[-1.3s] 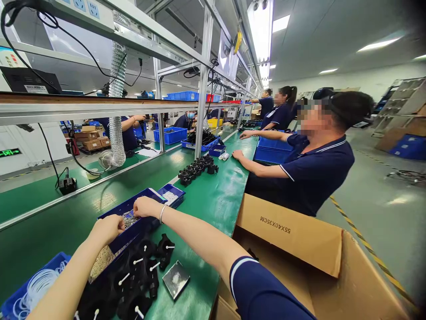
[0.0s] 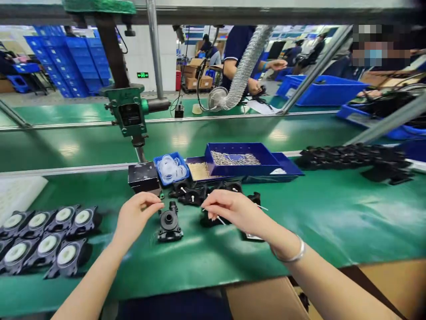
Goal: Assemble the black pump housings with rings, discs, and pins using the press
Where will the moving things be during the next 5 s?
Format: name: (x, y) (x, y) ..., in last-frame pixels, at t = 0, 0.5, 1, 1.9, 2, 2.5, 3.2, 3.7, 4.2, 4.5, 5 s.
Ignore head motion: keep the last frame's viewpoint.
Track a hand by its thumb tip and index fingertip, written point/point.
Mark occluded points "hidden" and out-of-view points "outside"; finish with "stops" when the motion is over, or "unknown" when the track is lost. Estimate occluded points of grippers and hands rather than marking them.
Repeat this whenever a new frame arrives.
small silver screw: (202, 210) (180, 225) (176, 228) (180, 227) stops
small silver screw: hidden hidden hidden hidden hidden hidden (228, 155) (190, 192) (143, 210) (154, 215) (162, 230)
small silver screw: hidden hidden hidden hidden hidden hidden (232, 154) (194, 194) (196, 193) (189, 201) (170, 201)
left hand: (162, 202)/(159, 203) (160, 208)/(161, 209) (160, 214)/(165, 208) (166, 235)/(161, 199) (165, 223)/(160, 191) (228, 153)/(224, 155) (233, 160)/(231, 156) (191, 201)/(191, 193) (139, 210)/(140, 208) (153, 218)/(151, 216) (159, 228)/(162, 229)
right hand: (208, 205)/(205, 210) (184, 225)/(181, 229) (183, 229)/(178, 234) (220, 167)/(216, 163) (228, 152)/(226, 152) (226, 146)/(229, 147) (228, 157)/(225, 161) (200, 193)/(194, 199) (197, 193)/(196, 195) (192, 200)/(187, 203) (183, 205)/(174, 206)

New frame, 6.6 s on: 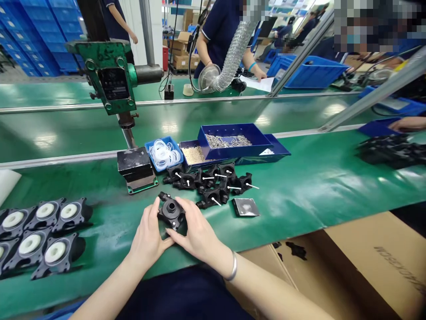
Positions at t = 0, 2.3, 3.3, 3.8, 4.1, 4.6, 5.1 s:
black pump base with white disc: (56, 254) hidden (53, 271) (137, 231) (151, 217) hidden hidden
black pump cover with white pin: (213, 198) (213, 198) (209, 203) (178, 200) (181, 193) (171, 182) (174, 181)
left hand: (171, 231)/(158, 199) (176, 226)/(173, 202) (58, 280)/(64, 244) (140, 240)/(136, 211) (153, 225)/(147, 200) unknown
right hand: (171, 231)/(176, 200) (283, 174)/(280, 167) (213, 200)/(215, 197) (184, 187)/(177, 190) (188, 179)/(181, 183) (181, 175)/(166, 176) (182, 171)/(170, 173)

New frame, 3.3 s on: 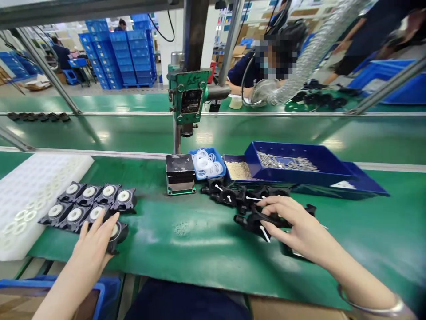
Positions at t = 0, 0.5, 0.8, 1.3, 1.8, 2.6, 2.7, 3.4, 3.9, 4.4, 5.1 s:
black pump base with white disc: (114, 234) (178, 226) (191, 217) hidden hidden (191, 225) (191, 226) (186, 229) (185, 229) (188, 230) (181, 157)
black pump cover with white pin: (256, 222) (222, 208) (226, 202) (219, 189) (222, 188) (198, 207) (197, 208) (195, 223) (195, 223) (191, 220) (182, 148)
press lever with red knob: (231, 43) (231, 43) (231, 43) (231, 43) (231, 43) (231, 43) (231, 43) (231, 43) (231, 43) (231, 43) (246, 107)
left hand: (111, 243)/(120, 217) (175, 236)/(176, 208) (189, 226)/(188, 200) unknown
right hand: (263, 220)/(265, 217) (232, 197)/(221, 198) (237, 189)/(227, 191) (233, 183)/(214, 181) (236, 180)/(219, 180) (198, 202)/(194, 199) (195, 203)/(192, 201) (192, 226)/(190, 218) (192, 226)/(190, 219) (196, 212)/(195, 188) (313, 121)/(310, 168)

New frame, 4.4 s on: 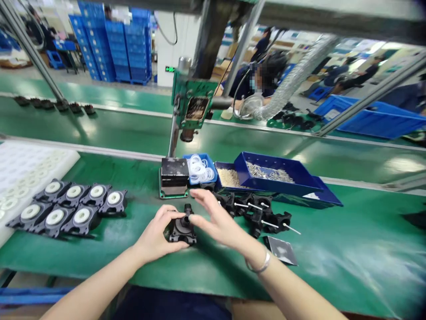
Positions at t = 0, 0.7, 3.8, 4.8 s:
black pump base with white disc: (181, 234) (180, 159) (204, 222) (204, 222)
black pump cover with white pin: (183, 224) (181, 150) (204, 214) (204, 214)
press lever with red knob: (242, 49) (258, 116) outside outside
left hand: (185, 243)/(185, 216) (184, 166)/(177, 147) (177, 202)/(179, 188) (228, 198)/(223, 200)
right hand: (191, 217)/(191, 193) (335, 144)/(316, 184) (270, 149)/(268, 151) (226, 203)/(226, 199)

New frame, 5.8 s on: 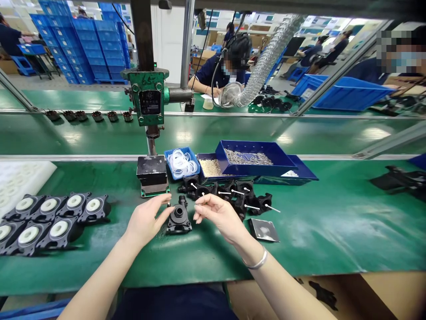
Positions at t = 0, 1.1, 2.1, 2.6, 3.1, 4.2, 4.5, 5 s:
small silver screw: (196, 207) (194, 217) (199, 211) (197, 213) (191, 226) (174, 221) (174, 225) (170, 220)
left hand: (172, 210)/(172, 197) (170, 205)/(175, 201) (198, 226)/(198, 211) (197, 225)/(198, 214) (185, 232)/(193, 232) (169, 226)/(176, 221) (170, 230)/(176, 221) (167, 227)/(168, 219)
right hand: (196, 208)/(196, 205) (195, 218)/(196, 216) (201, 212)/(202, 210) (200, 213)/(198, 210) (194, 220)/(195, 225) (189, 208)/(183, 207) (232, 160)/(226, 160) (235, 153)/(236, 153)

